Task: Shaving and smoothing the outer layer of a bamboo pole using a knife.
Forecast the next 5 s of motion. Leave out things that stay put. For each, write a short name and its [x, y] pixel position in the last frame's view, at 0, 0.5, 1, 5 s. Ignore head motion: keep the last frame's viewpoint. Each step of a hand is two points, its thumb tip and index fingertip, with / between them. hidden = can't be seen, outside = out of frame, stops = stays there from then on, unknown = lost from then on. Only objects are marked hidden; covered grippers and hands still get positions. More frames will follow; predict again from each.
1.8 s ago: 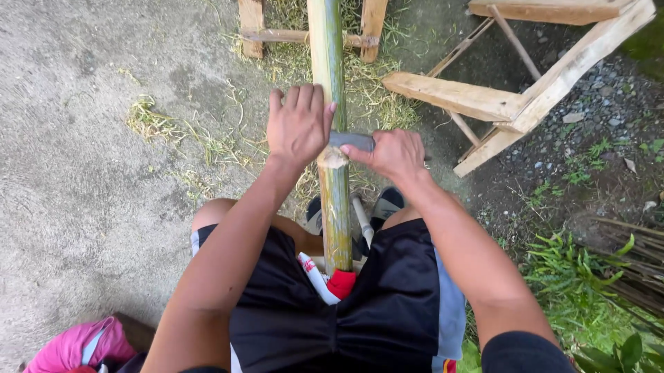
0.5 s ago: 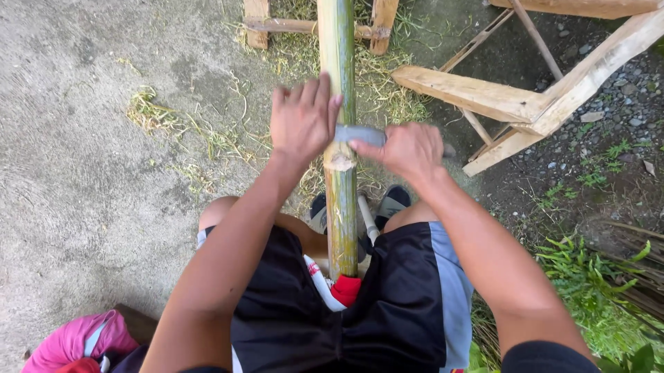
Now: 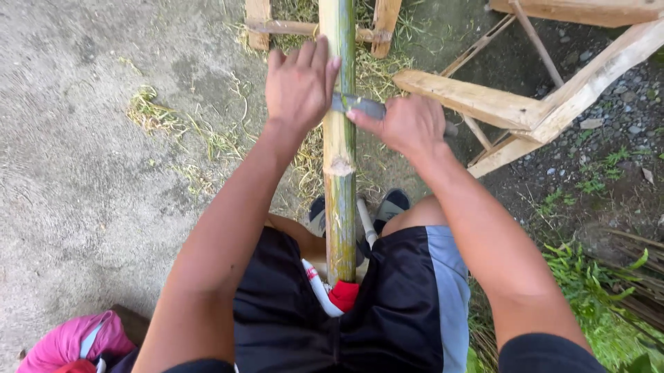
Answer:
green bamboo pole: [338, 143] [338, 141] [339, 130] hidden
knife with dark handle: [373, 109] [373, 107] [374, 73] outside
left hand: [335, 64]/[321, 42] [335, 59]/[322, 43] [336, 18]/[320, 3] unknown
right hand: [351, 129]/[396, 135] [350, 122]/[398, 126] [350, 84]/[400, 94] outside

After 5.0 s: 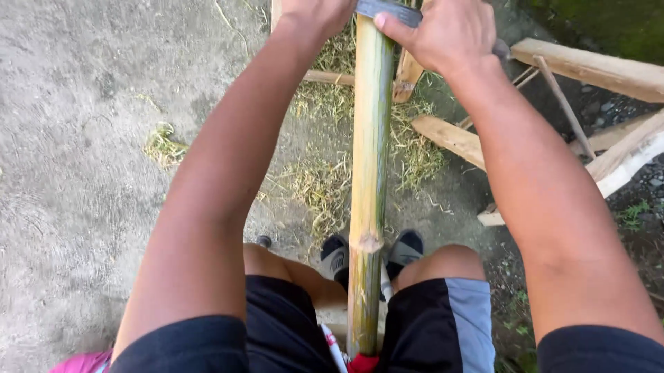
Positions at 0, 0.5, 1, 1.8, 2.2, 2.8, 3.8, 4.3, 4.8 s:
green bamboo pole: hidden hidden [364, 179] [370, 212] [355, 243] [354, 244] [356, 257] stops
knife with dark handle: [407, 15] [401, 20] outside [426, 240] [402, 295] [397, 272] [400, 246] [402, 240] [403, 197]
right hand: [377, 22]/[417, 1] [378, 33]/[429, 32] outside/[422, 34] [411, 260]/[416, 273] [379, 296]/[421, 288] [374, 284]/[425, 280] [378, 252]/[431, 250] [377, 249]/[425, 244] [376, 226]/[426, 228]

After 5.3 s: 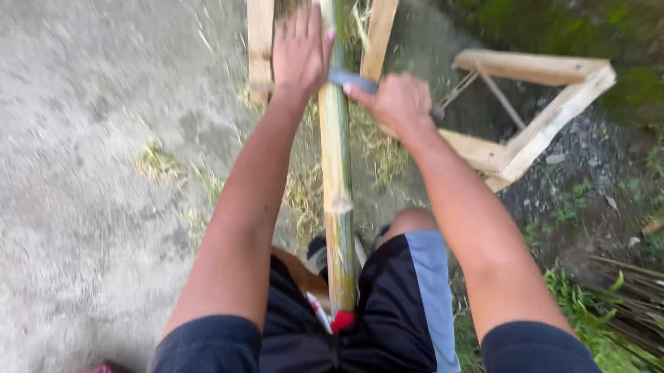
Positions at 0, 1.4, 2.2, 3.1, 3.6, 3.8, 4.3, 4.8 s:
green bamboo pole: [335, 161] [334, 174] [328, 182] [327, 177] [329, 183] stops
knife with dark handle: [363, 85] [398, 239] [390, 253] [388, 256] [387, 236] [382, 235] [362, 245] [360, 247]
left hand: [329, 30]/[311, 2] [354, 235]/[321, 203] [326, 185]/[327, 182] [307, 191]/[321, 194] [327, 200]/[314, 182] [334, 198]/[320, 184] [333, 195]/[324, 184] [324, 198]/[322, 186]
right hand: [344, 92]/[388, 102] [385, 261]/[391, 255] [377, 279]/[380, 270] [387, 285]/[373, 274] [392, 255]/[411, 262] [387, 252]/[411, 261] [364, 267]/[381, 283] [361, 267]/[380, 282]

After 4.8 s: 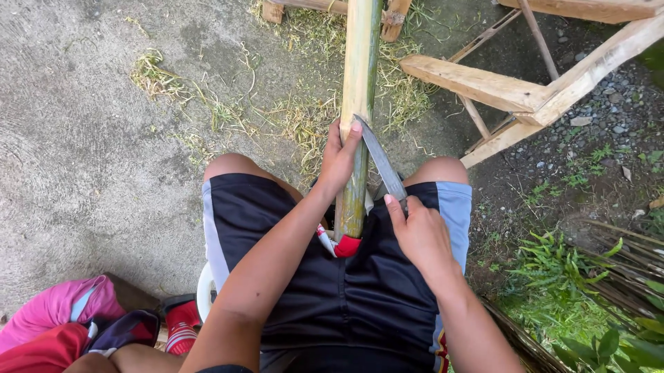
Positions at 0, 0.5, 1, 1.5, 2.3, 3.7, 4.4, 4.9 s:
green bamboo pole: [358, 114] [361, 113] [361, 123] [355, 119] [356, 123] [357, 114] [360, 120] [374, 123]
knife with dark handle: [390, 178] [380, 183] [410, 188] [392, 149] [366, 125] [362, 124] [373, 134] [382, 142]
left hand: [356, 125]/[352, 116] [361, 118]/[357, 116] [367, 115]/[353, 119] [341, 129]/[347, 128] [362, 127]/[345, 123] [357, 122]/[348, 121] [343, 128]/[345, 127] [350, 102]/[315, 78]
right hand: [390, 196]/[406, 215] [375, 197]/[381, 218] [401, 197]/[395, 211] [384, 156]/[392, 171] [366, 142]/[370, 162] [363, 136]/[370, 156] [402, 120]/[388, 148] [370, 149]/[397, 154]

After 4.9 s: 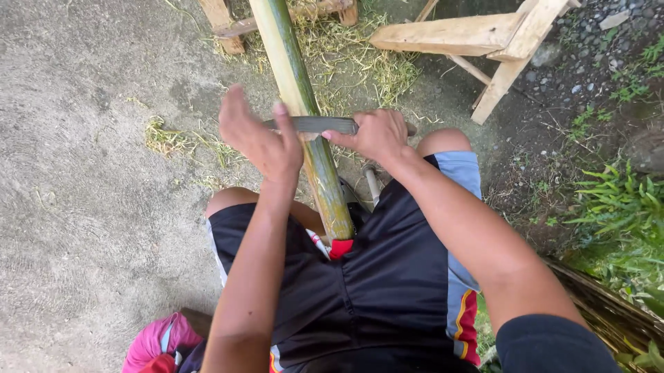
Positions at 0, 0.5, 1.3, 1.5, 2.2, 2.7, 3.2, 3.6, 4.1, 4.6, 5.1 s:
green bamboo pole: [303, 114] [315, 125] [311, 133] [310, 129] [311, 128] [307, 126] [308, 125] [310, 128] [313, 136] stops
knife with dark handle: [337, 125] [339, 113] [339, 127] [339, 118] [336, 108] [333, 105] [334, 110] [338, 115] [345, 128] [342, 120] [343, 121]
left hand: [263, 104]/[229, 93] [302, 58]/[281, 38] [295, 83]/[274, 59] [296, 72]/[274, 47] [296, 58]/[274, 35] [286, 55]/[262, 26] [288, 63]/[267, 39] [293, 62]/[270, 38] [297, 78]/[276, 54] [297, 72]/[270, 44] [295, 83]/[273, 57]
right hand: [324, 138]/[361, 132] [320, 124]/[359, 124] [323, 138]/[362, 132] [322, 136]/[363, 130] [320, 127]/[359, 128] [315, 123]/[356, 125] [317, 125]/[357, 123] [319, 124]/[359, 123] [328, 141]/[367, 136] [325, 135]/[361, 131] [326, 134]/[364, 129]

